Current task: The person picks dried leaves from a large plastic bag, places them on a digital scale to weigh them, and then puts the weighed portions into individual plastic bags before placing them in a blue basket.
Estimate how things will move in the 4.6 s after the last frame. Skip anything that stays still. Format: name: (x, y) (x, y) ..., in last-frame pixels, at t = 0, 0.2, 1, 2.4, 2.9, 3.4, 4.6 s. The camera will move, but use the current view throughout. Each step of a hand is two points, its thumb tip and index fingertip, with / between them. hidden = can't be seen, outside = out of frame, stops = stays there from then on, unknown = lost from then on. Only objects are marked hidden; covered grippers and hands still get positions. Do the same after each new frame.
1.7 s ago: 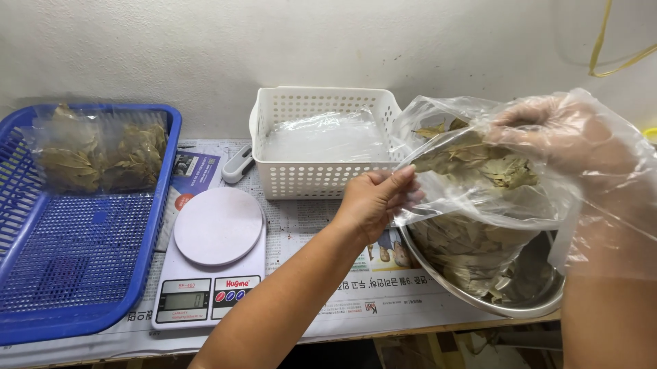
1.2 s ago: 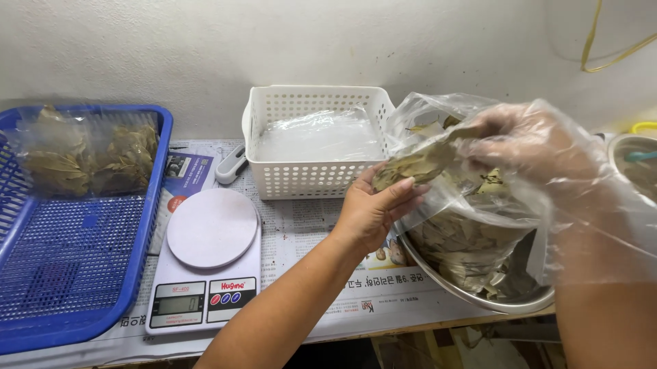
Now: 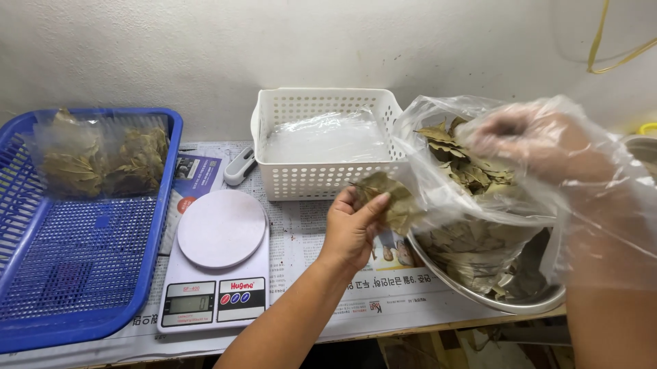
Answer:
small clear plastic bag: (398, 200) (375, 195) (389, 196) (392, 194) (344, 197) (214, 197) (184, 225)
left hand: (384, 197)/(373, 187) (368, 193)/(352, 180) (380, 182)/(369, 179) (378, 190)/(368, 169) (332, 205)/(320, 189) (204, 236)/(161, 214) (150, 250)/(141, 222)
right hand: (468, 150)/(466, 150) (463, 150)/(472, 140) (497, 141)/(491, 146) (468, 147)/(437, 147) (369, 171)/(366, 170) (227, 172)/(236, 155) (274, 203)/(289, 208)

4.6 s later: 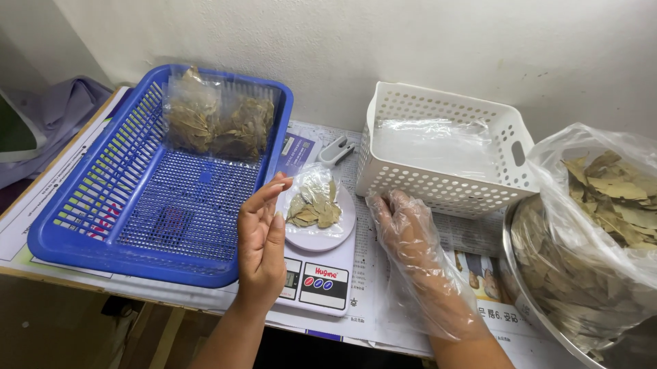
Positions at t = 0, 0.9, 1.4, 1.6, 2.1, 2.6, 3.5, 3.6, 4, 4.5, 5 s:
small clear plastic bag: (314, 203) (307, 199) (262, 162) (189, 128) (186, 124) (184, 124) (170, 116) (189, 126) stops
left hand: (279, 219)/(280, 191) (315, 247)/(316, 206) (283, 266)/(286, 232) (181, 159)/(154, 111) (182, 126)/(180, 111) (177, 157)/(182, 145) (230, 116)/(231, 124) (294, 105)/(294, 95) (414, 160)/(419, 142) (413, 177)/(408, 147) (434, 127)/(430, 129)
right hand: (373, 198)/(380, 205) (320, 180)/(331, 152) (291, 141)/(296, 97) (223, 98)/(226, 50) (192, 118)/(189, 115) (193, 119)/(197, 112) (364, 215)/(365, 201) (396, 226)/(391, 214) (470, 246)/(488, 236) (501, 239)/(508, 232) (495, 233)/(502, 227)

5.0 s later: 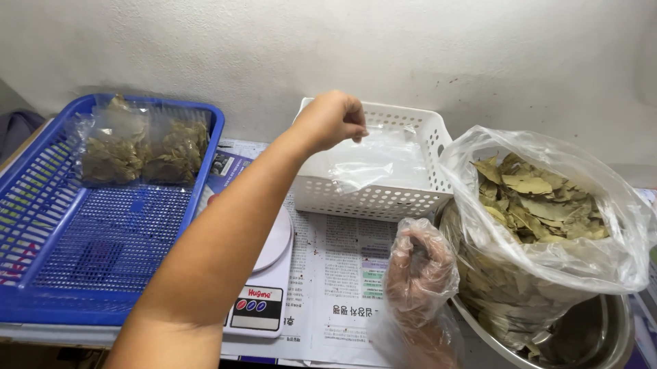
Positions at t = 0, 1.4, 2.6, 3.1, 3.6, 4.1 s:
small clear plastic bag: (359, 164) (388, 224) (461, 194) (464, 195) (464, 199) (473, 193)
handful of dried leaves: hidden hidden (570, 169) (560, 161) (514, 184) (500, 191)
left hand: (364, 134)/(361, 137) (369, 231)/(354, 213) (433, 189)/(409, 150) (431, 187)/(413, 160) (443, 193)/(424, 161) (456, 200)/(420, 163)
right hand: (408, 239)/(415, 232) (488, 165)/(506, 213) (592, 184)/(595, 178) (591, 178)/(592, 160) (536, 190)/(534, 192) (544, 163)/(539, 163)

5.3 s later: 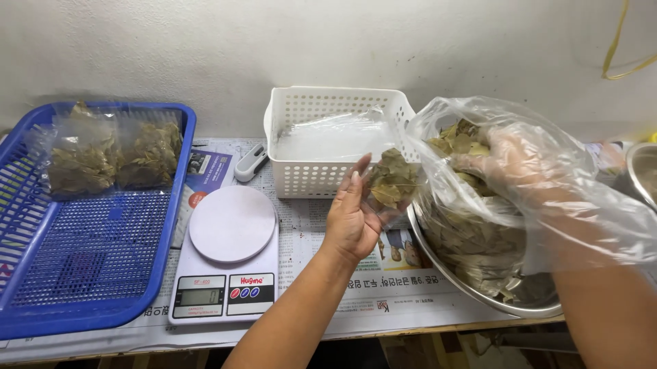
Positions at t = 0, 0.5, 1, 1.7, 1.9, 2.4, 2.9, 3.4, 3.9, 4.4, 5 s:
small clear plastic bag: (396, 179) (423, 184) (430, 178) (417, 178) (413, 180) (419, 179) (437, 179) (439, 179) (430, 190) (398, 180) (383, 182)
handful of dried leaves: hidden (493, 148) (519, 111) (466, 144) (458, 144) (498, 136) (536, 83) (482, 132) (433, 182) hidden hidden
left hand: (358, 175)/(366, 158) (381, 175)/(395, 160) (388, 166)/(404, 152) (376, 164)/(392, 150) (372, 165)/(388, 151) (377, 165)/(393, 152) (391, 166)/(407, 152) (394, 164)/(409, 150) (425, 196)/(413, 166) (403, 201)/(385, 166) (384, 194)/(372, 172)
right hand: (450, 158)/(481, 140) (502, 148)/(509, 148) (541, 116)/(546, 106) (486, 152)/(483, 127) (449, 157)/(462, 137) (500, 129)/(507, 123) (590, 79)/(563, 88) (501, 129)/(502, 144) (455, 164)/(444, 159) (486, 136)/(457, 142) (453, 158)/(454, 149)

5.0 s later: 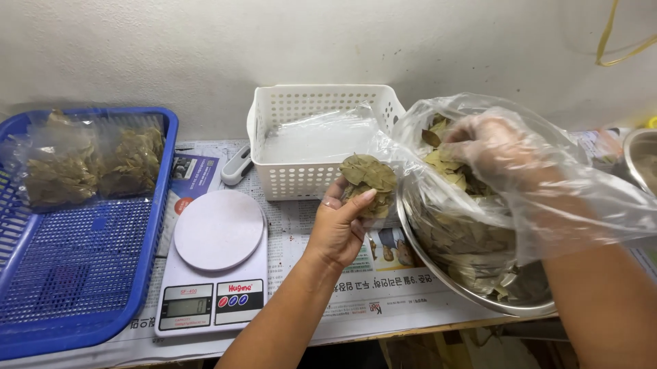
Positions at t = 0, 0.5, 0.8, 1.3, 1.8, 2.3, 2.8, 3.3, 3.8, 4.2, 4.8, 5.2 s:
small clear plastic bag: (372, 180) (395, 189) (393, 187) (387, 191) (323, 201) (207, 205) (212, 223) (173, 225) (173, 225) (206, 226) (122, 238) (204, 283)
left hand: (373, 194)/(360, 171) (390, 205)/(376, 183) (389, 204)/(373, 183) (379, 204)/(368, 181) (323, 216)/(310, 189) (132, 318)/(93, 286) (128, 318)/(84, 293) (127, 310)/(93, 288) (150, 304)/(126, 278) (203, 272)/(202, 243) (207, 276)/(119, 247) (194, 288)/(172, 261)
right hand: (441, 155)/(443, 145) (503, 138)/(512, 119) (459, 141)/(479, 128) (454, 170)/(436, 152) (337, 196)/(333, 174) (213, 172)/(212, 179) (208, 161)/(206, 161) (181, 171)/(172, 147) (194, 182)/(185, 143) (213, 191)/(226, 193) (159, 245)/(159, 234) (261, 259)/(251, 223)

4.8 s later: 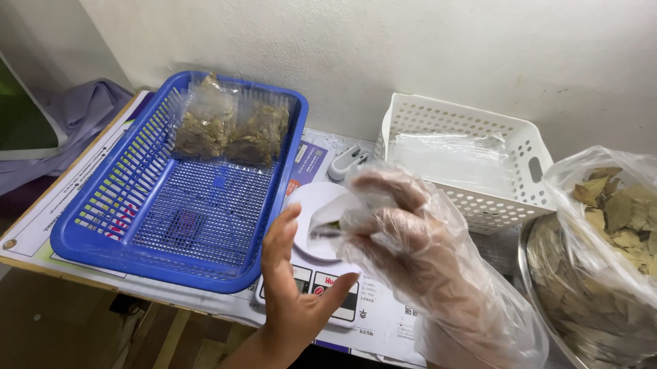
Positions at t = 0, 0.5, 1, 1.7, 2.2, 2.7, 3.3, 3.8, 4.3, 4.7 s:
small clear plastic bag: (334, 225) (324, 273) (192, 124) (244, 137) stops
small clear plastic bag: hidden hidden hidden hidden hidden hidden (447, 166) (446, 165) (476, 174) (481, 250)
left hand: (349, 272)/(292, 225) (330, 279)/(316, 248) (185, 129)/(161, 91) (247, 195)/(253, 165) (241, 199)/(248, 171) (318, 120)/(340, 110) (456, 183)/(435, 153) (444, 163)/(444, 150) (472, 187)/(489, 140) (480, 284)/(487, 236)
right hand: (346, 238)/(348, 227) (359, 263)/(356, 225) (246, 128)/(250, 146) (254, 120)/(259, 117) (266, 127)/(273, 98) (398, 239)/(417, 248) (459, 254)/(464, 237) (472, 252)/(477, 238) (529, 270)/(532, 247) (499, 259)/(491, 259)

